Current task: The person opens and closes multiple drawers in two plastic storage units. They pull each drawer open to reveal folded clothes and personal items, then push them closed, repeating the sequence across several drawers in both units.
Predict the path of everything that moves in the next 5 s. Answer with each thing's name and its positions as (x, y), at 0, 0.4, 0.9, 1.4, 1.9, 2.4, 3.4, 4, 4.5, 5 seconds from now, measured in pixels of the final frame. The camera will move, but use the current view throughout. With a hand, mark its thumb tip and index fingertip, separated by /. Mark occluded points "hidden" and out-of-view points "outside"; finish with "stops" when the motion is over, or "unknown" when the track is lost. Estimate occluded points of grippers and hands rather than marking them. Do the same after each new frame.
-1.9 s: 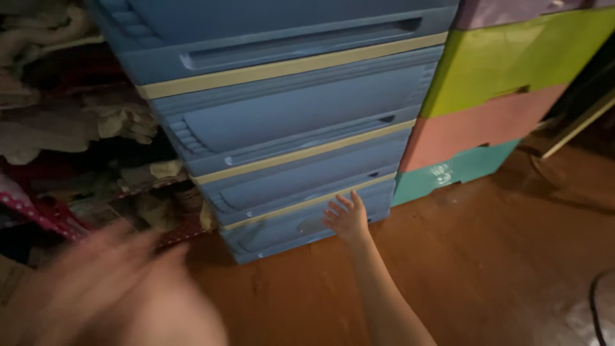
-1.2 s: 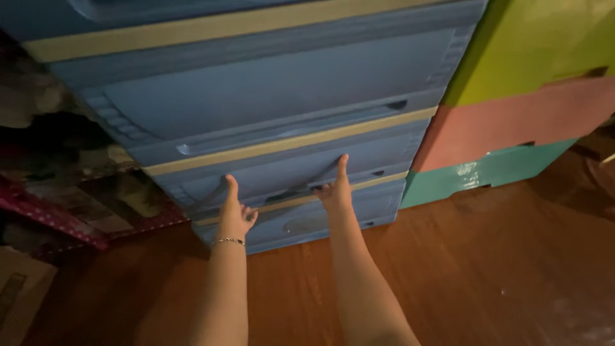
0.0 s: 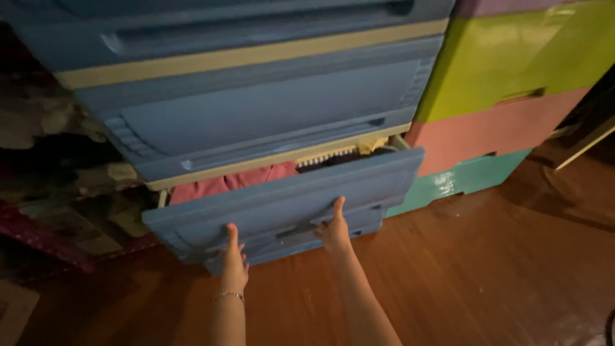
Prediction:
wide blue drawer with pink, yellow and striped clothes: (288, 210) (299, 213) (307, 227) (313, 240) (322, 258) (290, 259) stops
wide blue drawer with green and gray clothes: (269, 111) (269, 111) (269, 111) (269, 111) (269, 111) (269, 111) (269, 111) (284, 114) (284, 122) (277, 147)
left hand: (230, 229)/(234, 241) (239, 235)/(247, 244) (244, 251)/(251, 257) (252, 263)/(263, 277) (256, 297)/(254, 293) (227, 278)/(244, 291) (202, 132)/(218, 152) (213, 135)/(231, 153) (217, 147)/(236, 166) (221, 173)/(241, 192)
right hand: (343, 201)/(325, 210) (355, 214)/(341, 221) (362, 228)/(338, 239) (371, 236)/(347, 251) (379, 256)/(356, 267) (399, 246)/(404, 248) (360, 137)/(340, 149) (349, 119)/(333, 132) (354, 126)/(334, 139) (374, 147)/(349, 166)

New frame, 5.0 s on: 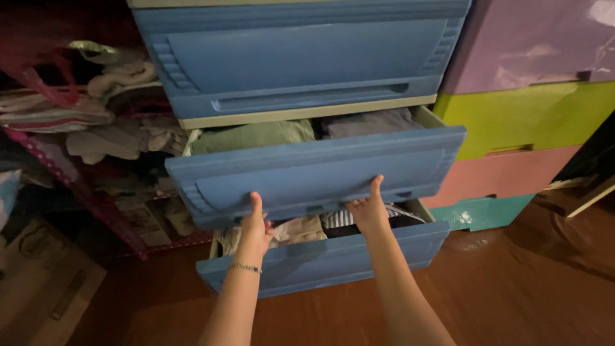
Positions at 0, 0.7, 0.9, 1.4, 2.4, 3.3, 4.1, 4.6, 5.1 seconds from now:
wide blue drawer with green and gray clothes: (315, 178) (286, 173) (283, 180) (267, 195) stops
wide blue drawer with red and black clothes: (303, 60) (303, 60) (303, 60) (303, 60) (303, 60) (269, 84) (259, 67) (227, 26) (200, 2)
left hand: (254, 193)/(267, 210) (248, 239)/(260, 254) (242, 267)/(254, 275) (244, 308)/(247, 310) (186, 157)/(205, 181) (186, 155)/(214, 182) (183, 175)/(223, 196) (181, 212)/(218, 231) (182, 251)/(220, 262)
right hand: (382, 178)/(360, 193) (390, 214)/(368, 228) (387, 245)/(367, 253) (395, 268)/(370, 275) (374, 143)/(344, 169) (372, 121)/(345, 158) (381, 153)/(349, 182) (392, 186)/(359, 216) (400, 228)/(367, 254)

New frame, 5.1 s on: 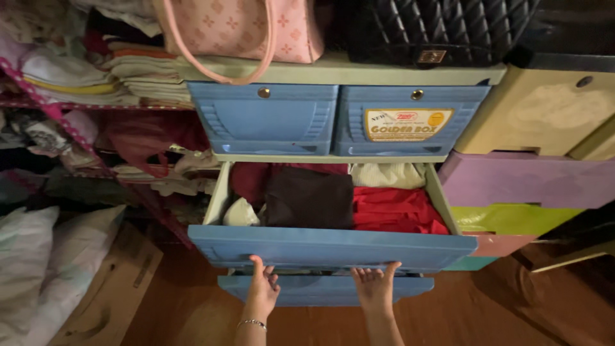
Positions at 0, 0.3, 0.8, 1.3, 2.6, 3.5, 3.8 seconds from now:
wide blue drawer with red and black clothes: (332, 246) (329, 249) (330, 252) (316, 277) stops
small blue drawer with Golden Box label: (407, 121) (407, 121) (407, 121) (407, 121) (407, 121) (393, 157) (386, 180)
left hand: (250, 258)/(270, 264) (248, 261)/(272, 262) (252, 271)/(271, 273) (255, 276)/(274, 281) (350, 172)/(355, 182) (344, 185)/(351, 191) (339, 205)/(346, 211)
right hand: (400, 266)/(374, 272) (399, 268)/(373, 271) (400, 275)/(374, 276) (396, 287)/(371, 287) (425, 176)/(399, 182) (429, 177)/(397, 187) (428, 199)/(393, 202)

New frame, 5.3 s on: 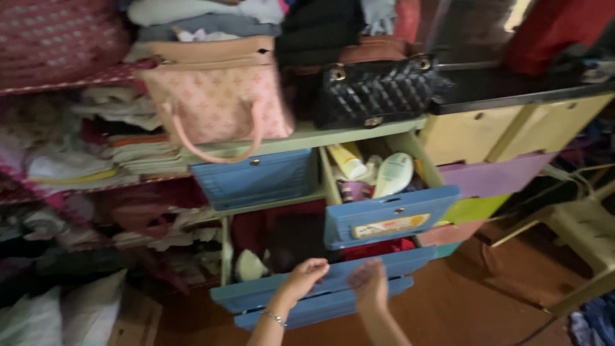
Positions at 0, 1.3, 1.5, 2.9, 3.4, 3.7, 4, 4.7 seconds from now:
small plain blue drawer with keyhole: (258, 179) (246, 180) (248, 182) (258, 228) (256, 236) (241, 249) (241, 249) hidden
left hand: (326, 266)/(327, 264) (232, 193)/(243, 201) (235, 194)/(247, 205) (238, 234)/(252, 238) (231, 240)/(247, 244) (209, 247)/(229, 251) (250, 258)/(266, 263) (487, 282)/(468, 266)
right hand: (378, 260)/(367, 262) (302, 185)/(293, 203) (303, 189)/(293, 204) (320, 224)/(302, 234) (315, 227)/(298, 237) (324, 234)/(316, 242) (390, 242)/(380, 244) (551, 275)/(545, 280)

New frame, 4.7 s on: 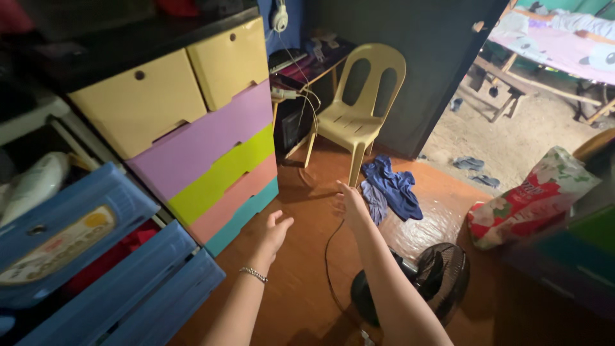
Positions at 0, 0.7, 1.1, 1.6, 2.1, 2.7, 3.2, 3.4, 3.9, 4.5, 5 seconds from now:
teal plastic drawer: (242, 217) (242, 217) (242, 217) (242, 217) (242, 217) (260, 208) (257, 211) (260, 212) (266, 221) (275, 231) (279, 233)
left hand: (291, 219)/(280, 212) (273, 217)/(263, 215) (268, 208)/(258, 209) (257, 215)/(258, 222) (252, 228)/(255, 237) (245, 231)/(244, 237) (247, 233)/(245, 239) (246, 235)/(246, 242) (238, 236)/(247, 243) (250, 244)/(259, 251) (255, 245)/(268, 255)
right hand: (340, 184)/(341, 189) (313, 178)/(314, 182) (293, 180)/(293, 185) (284, 193)/(285, 197) (282, 208)/(278, 217) (270, 209)/(261, 221) (266, 212)/(258, 223) (269, 215)/(263, 226) (276, 225)/(267, 235) (287, 234)/(275, 243) (292, 233)/(279, 241)

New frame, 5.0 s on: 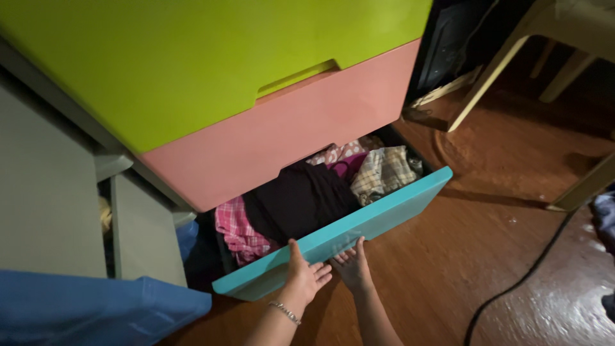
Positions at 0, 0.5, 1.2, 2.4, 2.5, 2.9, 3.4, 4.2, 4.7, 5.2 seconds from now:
teal plastic drawer: (338, 235) (289, 241) stops
salmon pink plastic drawer: (288, 130) (288, 130) (292, 132) (276, 139) (281, 141) (288, 147) (303, 163) (317, 189) (330, 226) (330, 226)
left hand: (290, 240)/(310, 260) (261, 186)/(286, 197) (258, 164)/(282, 175) (249, 169)/(273, 173) (249, 169)/(275, 173) (254, 176)/(283, 178) (266, 191)/(291, 192) (278, 220)/(299, 217) (297, 227)/(332, 228) (263, 194)/(290, 198)
right hand: (364, 239)/(339, 243) (374, 178)/(376, 174) (332, 137)/(317, 152) (318, 143)/(302, 150) (320, 144)/(305, 151) (326, 153)/(309, 161) (340, 166)/(322, 179) (353, 193)/(334, 202) (408, 224)/(406, 224) (364, 163)/(343, 171)

